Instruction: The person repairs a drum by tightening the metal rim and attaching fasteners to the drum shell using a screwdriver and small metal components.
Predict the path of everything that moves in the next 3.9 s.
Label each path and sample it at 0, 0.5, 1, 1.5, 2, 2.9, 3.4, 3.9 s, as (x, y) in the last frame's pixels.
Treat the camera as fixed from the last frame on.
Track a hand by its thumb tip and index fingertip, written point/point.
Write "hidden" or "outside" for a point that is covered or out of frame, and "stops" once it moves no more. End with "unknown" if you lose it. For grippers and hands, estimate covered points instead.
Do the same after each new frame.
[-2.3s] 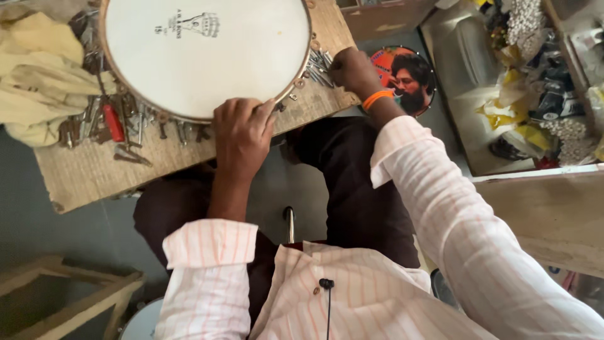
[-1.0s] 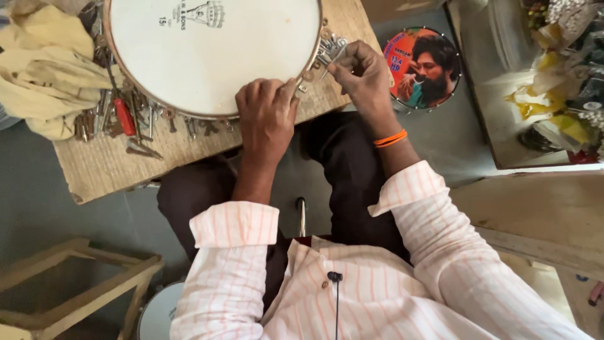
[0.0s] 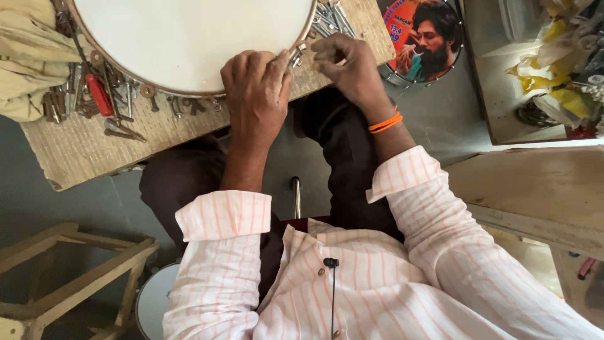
left hand: (290, 75)/(287, 50) (288, 74)/(285, 50) (290, 75)/(286, 49) (294, 70)/(294, 40) (292, 64)/(303, 38) (290, 60)/(305, 36) (289, 59)/(305, 34) (285, 70)/(305, 35)
right hand: (316, 60)/(320, 48) (297, 57)/(306, 55) (302, 52)/(312, 53) (300, 56)/(310, 50) (297, 62)/(312, 49) (301, 54)/(309, 46) (300, 60)/(295, 66) (303, 69)/(298, 68)

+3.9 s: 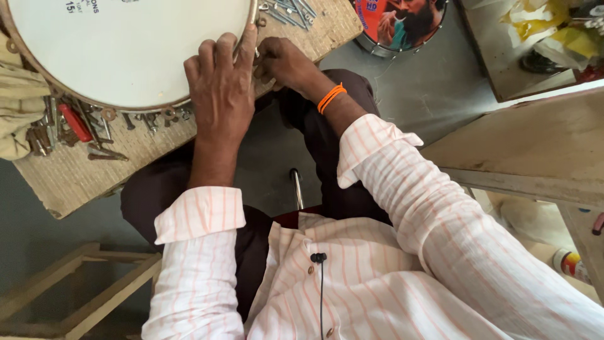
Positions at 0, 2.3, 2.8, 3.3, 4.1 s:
silver metal tension bolt: (257, 54) (224, 43) (224, 43) hidden hidden
left hand: (240, 66)/(248, 26) (206, 47)/(210, 18) (204, 38)/(209, 11) (214, 24)/(211, 26) (214, 25)/(212, 37)

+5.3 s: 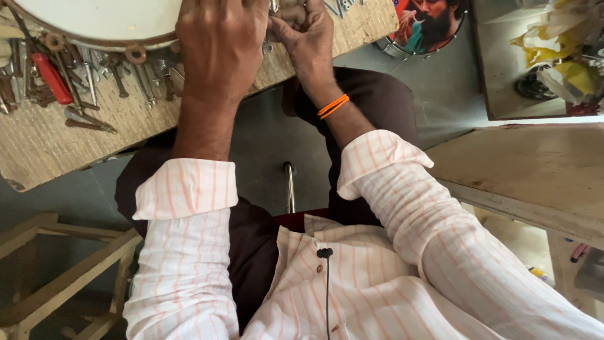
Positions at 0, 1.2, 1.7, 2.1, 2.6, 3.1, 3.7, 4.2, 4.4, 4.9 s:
silver metal tension bolt: (274, 6) (266, 22) (265, 26) (269, 24) (264, 24) (268, 19) stops
left hand: outside (255, 20)/outside (255, 18)/outside (255, 19)/outside (255, 23)/outside (253, 14)/outside (253, 19)/outside stops
right hand: (271, 15)/(283, 0) (257, 40)/(270, 27) (257, 45)/(268, 29) (261, 51)/(274, 26) (259, 51)/(277, 38) (261, 41)/(273, 32) (262, 43)/(268, 29) (264, 46)/(276, 23) (261, 39)/(274, 25) (261, 37)/(277, 30)

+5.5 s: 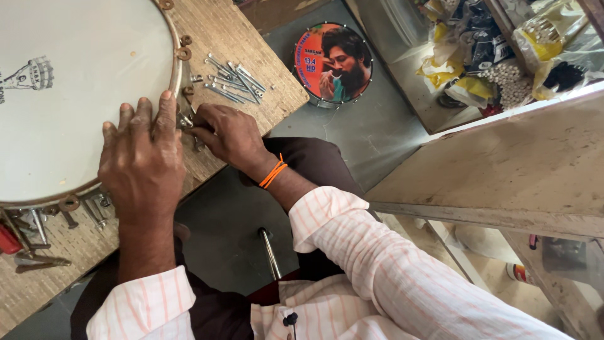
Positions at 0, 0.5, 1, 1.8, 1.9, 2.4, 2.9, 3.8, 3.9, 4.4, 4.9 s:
silver metal tension bolt: (186, 122) (186, 123) (188, 128) (176, 166) stops
left hand: (176, 124)/(166, 95) (172, 124)/(166, 100) (177, 134)/(171, 104) (193, 190)/(181, 171) (202, 197)/(198, 185) (215, 198)/(212, 198) (216, 198)/(209, 197) (222, 203)/(216, 203) (227, 207)/(219, 206) (232, 211)/(224, 209) (215, 197)/(210, 194)
right hand: (188, 132)/(200, 123) (188, 135)/(200, 122) (195, 139)/(199, 126) (236, 169)/(219, 127) (226, 171)/(217, 133) (209, 195)/(197, 156) (211, 191)/(200, 156) (216, 181)/(202, 149) (217, 181)/(202, 148) (220, 181)/(203, 149) (222, 169)/(207, 142)

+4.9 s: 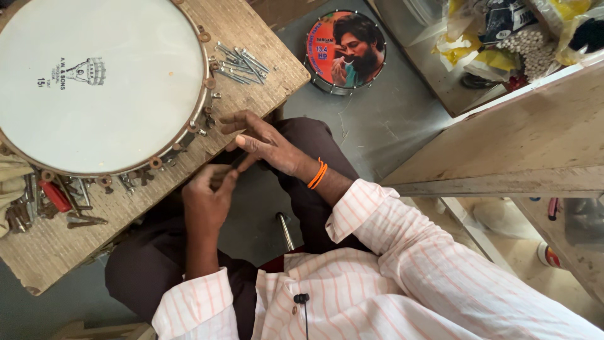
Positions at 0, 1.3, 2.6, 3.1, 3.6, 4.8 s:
left hand: (234, 170)/(229, 168) (236, 169)/(246, 179) (237, 171)/(235, 167) (243, 181)/(237, 181) (247, 189)/(241, 182) (239, 174)/(239, 165)
right hand: (240, 138)/(225, 118) (235, 158)/(217, 137) (253, 119)/(228, 111) (231, 154)/(218, 126) (229, 173)/(215, 142) (251, 122)/(228, 111)

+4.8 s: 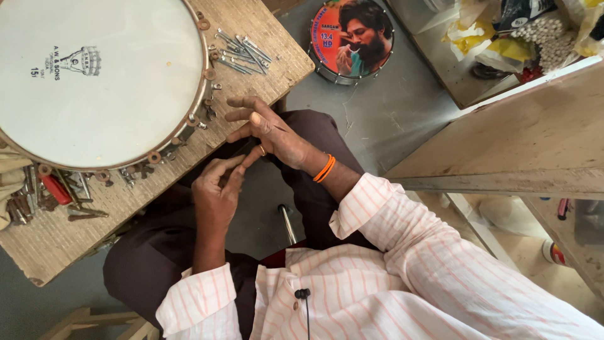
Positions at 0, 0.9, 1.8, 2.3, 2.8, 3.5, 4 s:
left hand: (242, 166)/(242, 157) (244, 182)/(236, 179) (223, 156)/(236, 175) (214, 166)/(219, 166) (215, 168)/(221, 168) (212, 165)/(220, 170) (212, 168)/(218, 175)
right hand: (256, 113)/(231, 101) (244, 133)/(225, 111) (235, 195)/(234, 182) (228, 218)/(222, 194) (229, 224)/(223, 195) (227, 212)/(224, 192) (229, 203)/(225, 187)

